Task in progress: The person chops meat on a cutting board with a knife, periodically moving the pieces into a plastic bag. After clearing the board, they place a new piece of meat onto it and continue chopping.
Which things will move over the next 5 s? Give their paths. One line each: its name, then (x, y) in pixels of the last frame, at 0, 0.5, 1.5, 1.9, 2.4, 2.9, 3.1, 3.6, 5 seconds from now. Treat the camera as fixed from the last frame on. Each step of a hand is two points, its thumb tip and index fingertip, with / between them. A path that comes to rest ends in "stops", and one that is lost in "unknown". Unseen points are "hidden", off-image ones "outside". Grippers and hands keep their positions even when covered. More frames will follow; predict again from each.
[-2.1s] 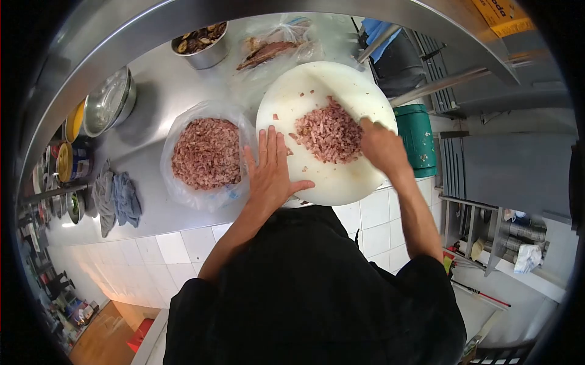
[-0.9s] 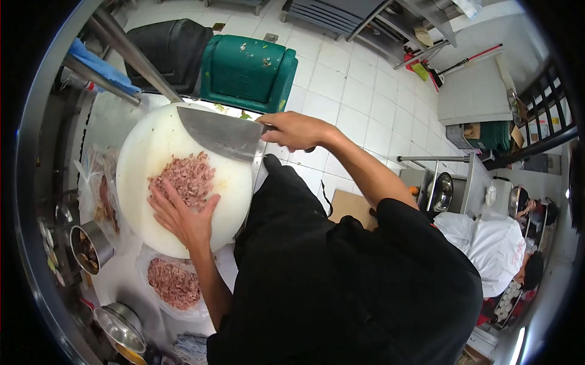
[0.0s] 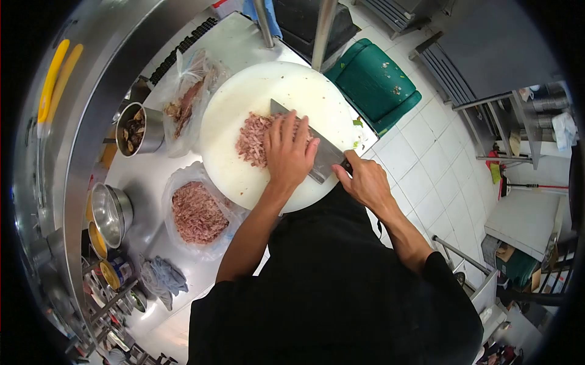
steel cleaver: (322, 153) (296, 163) (293, 94) (346, 125) (346, 121) (326, 135) (315, 155) (249, 190) (328, 151)
pile of chopped meat: (265, 140) (255, 132) (263, 138) (263, 138) (272, 138) (282, 131) (280, 133) (221, 189) hidden
left hand: (316, 141)/(305, 118) (281, 155)/(278, 144) (257, 185)/(205, 165) (299, 161)/(249, 123) (277, 149)/(254, 121) (292, 136)/(268, 112) (308, 143)/(287, 121) (221, 175)/(213, 171) (229, 140)/(215, 118)
right hand: (336, 168)/(348, 160) (312, 169)/(320, 156) (344, 107)/(332, 101) (384, 136)/(387, 137) (379, 125)/(386, 139) (357, 139)/(366, 145) (337, 155)/(347, 162) (265, 183)/(274, 176) (361, 166)/(362, 170)

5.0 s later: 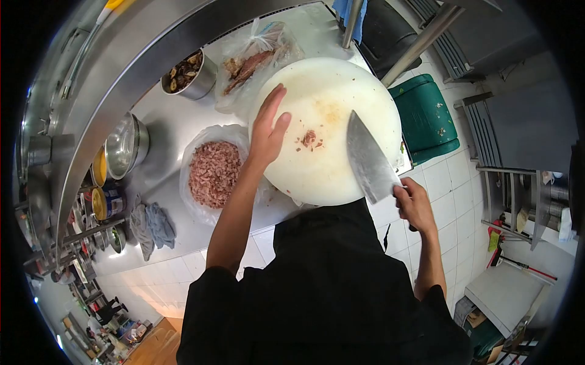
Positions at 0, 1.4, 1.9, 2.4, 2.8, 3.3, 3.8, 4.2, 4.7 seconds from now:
steel cleaver: (371, 162) (331, 116) (332, 118) (333, 119) stops
left hand: (290, 115)/(283, 89) (278, 208)/(270, 196) (279, 195)/(276, 176) (283, 199)/(275, 182) (296, 198)/(281, 181) (280, 189)/(279, 182) (277, 206)/(275, 203) (214, 194)/(206, 185) (314, 206)/(313, 201)
right hand: (396, 187)/(394, 191) (367, 121)/(370, 117) (367, 124)/(370, 122) (368, 129)/(370, 128) (367, 131)/(371, 131) stops

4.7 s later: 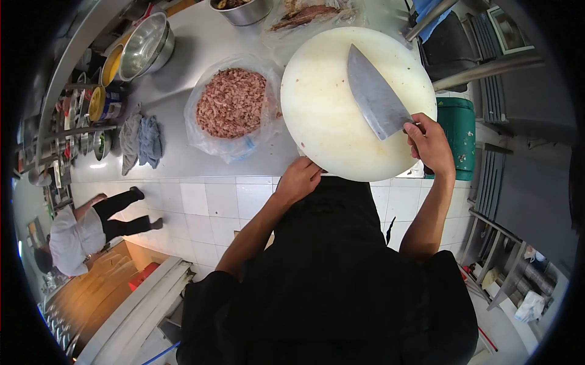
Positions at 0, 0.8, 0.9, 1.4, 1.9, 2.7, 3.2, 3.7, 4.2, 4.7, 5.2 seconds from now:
steel cleaver: (378, 97) (377, 97) (378, 98) (417, 97) (337, 67) (323, 65) (357, 59) (404, 133) (324, 123) (381, 86) (402, 92)
left hand: (319, 172)/(321, 166) (230, 129)/(227, 119) (220, 124)/(218, 113) (333, 109)/(335, 102) (329, 107)/(330, 102) (279, 109)/(278, 106) (300, 116)/(297, 110) (330, 70)/(325, 52) (320, 78)/(292, 48) (300, 145)/(305, 135) (207, 89)/(210, 75)
right hand: (406, 124)/(407, 125) (406, 124)/(406, 126) (406, 126)/(407, 127) (423, 141)/(422, 130) (362, 103)/(368, 103) (345, 97)/(352, 97) (380, 95)/(384, 102) (431, 142)/(435, 156) (337, 116)/(351, 122) (409, 94)/(417, 108) (421, 131)/(423, 126)

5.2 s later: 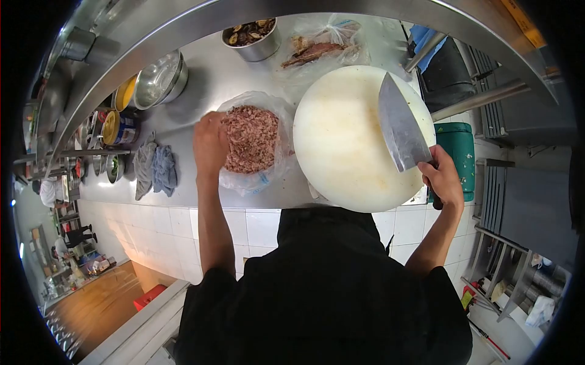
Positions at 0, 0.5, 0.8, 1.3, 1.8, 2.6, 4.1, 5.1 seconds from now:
steel cleaver: (402, 128) (404, 118) (402, 116) (400, 115) (401, 115) (403, 116) (405, 116) (413, 135)
plastic bag of diced meat: (250, 140) (249, 142) (234, 138) (239, 142) (249, 142) stops
left hand: (225, 128)/(227, 115) (256, 102)/(264, 94) (276, 135)/(286, 129) (293, 165)/(289, 144) (298, 167)/(299, 159) (255, 155)/(253, 140) (260, 134)/(247, 114) (314, 54)/(313, 47)
right hand: (421, 163)/(422, 158) (417, 155)/(421, 147) (419, 152)/(422, 147) (417, 150)/(419, 144) (416, 152)/(420, 146) (417, 154)/(422, 144) (417, 152)/(423, 143) (412, 173)/(423, 169)

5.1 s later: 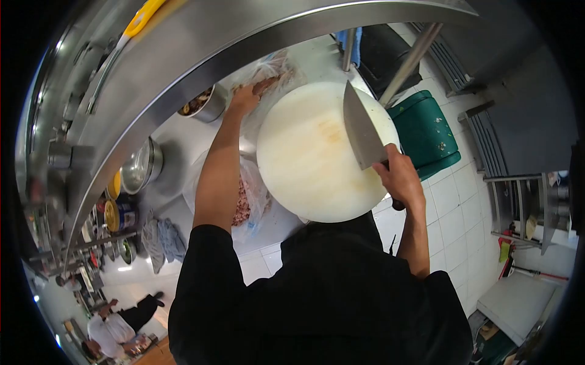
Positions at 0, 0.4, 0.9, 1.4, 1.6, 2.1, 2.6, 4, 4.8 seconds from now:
steel cleaver: (364, 130) (363, 130) (365, 132) (369, 137) (374, 138) (378, 137) (379, 144) (372, 122) (346, 112)
long piece of cooked meat: (263, 86) (264, 86) (241, 85) (315, 120) (317, 119) (324, 121) (328, 135) (319, 146) (316, 143)
left hand: (257, 94)/(255, 89) (262, 99)/(255, 95) (196, 94)/(199, 93) (293, 145)/(283, 117) (285, 163)/(272, 131) (281, 165)/(286, 156) (298, 97)/(292, 82) (297, 167)/(308, 145) (292, 156)/(304, 139)
right hand: (377, 166)/(387, 157) (377, 163)/(387, 156) (381, 164)/(391, 156) (384, 167)/(390, 160) (389, 168)/(395, 162) (394, 170)/(401, 164) (394, 175)/(399, 169) (393, 147)/(396, 149) (371, 135)/(377, 135)

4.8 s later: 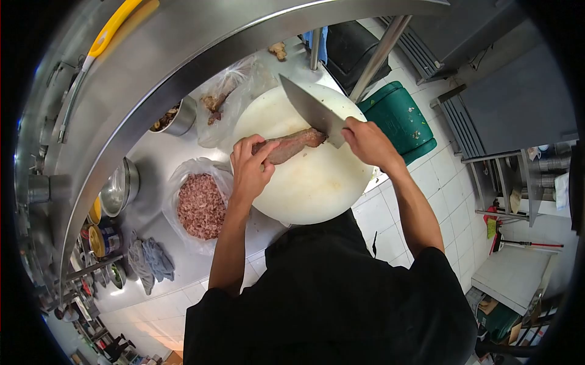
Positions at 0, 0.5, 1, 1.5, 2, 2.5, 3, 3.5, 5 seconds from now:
steel cleaver: (316, 112) (348, 80) (336, 109) (308, 114) (300, 111) (308, 90) (308, 89) (329, 105) (311, 123)
long piece of cooked meat: (289, 147) (291, 151) (286, 152) (294, 149) (288, 152) (275, 153) (278, 154) (282, 158) (267, 156)
left hand: (266, 163)/(276, 144) (273, 175)/(278, 153) (276, 180)/(275, 157) (290, 184)/(290, 161) (282, 183)/(280, 158) (255, 176)/(262, 153) (256, 176)/(266, 154) (267, 183)/(270, 159) (262, 180)/(259, 156)
right hand: (344, 133)/(350, 132) (368, 130)/(378, 124) (358, 129)/(363, 130) (337, 156)/(342, 153) (326, 143)/(330, 139) (333, 133)/(339, 125) (339, 122)/(346, 120) (354, 137)/(359, 139) (321, 152)/(325, 145)

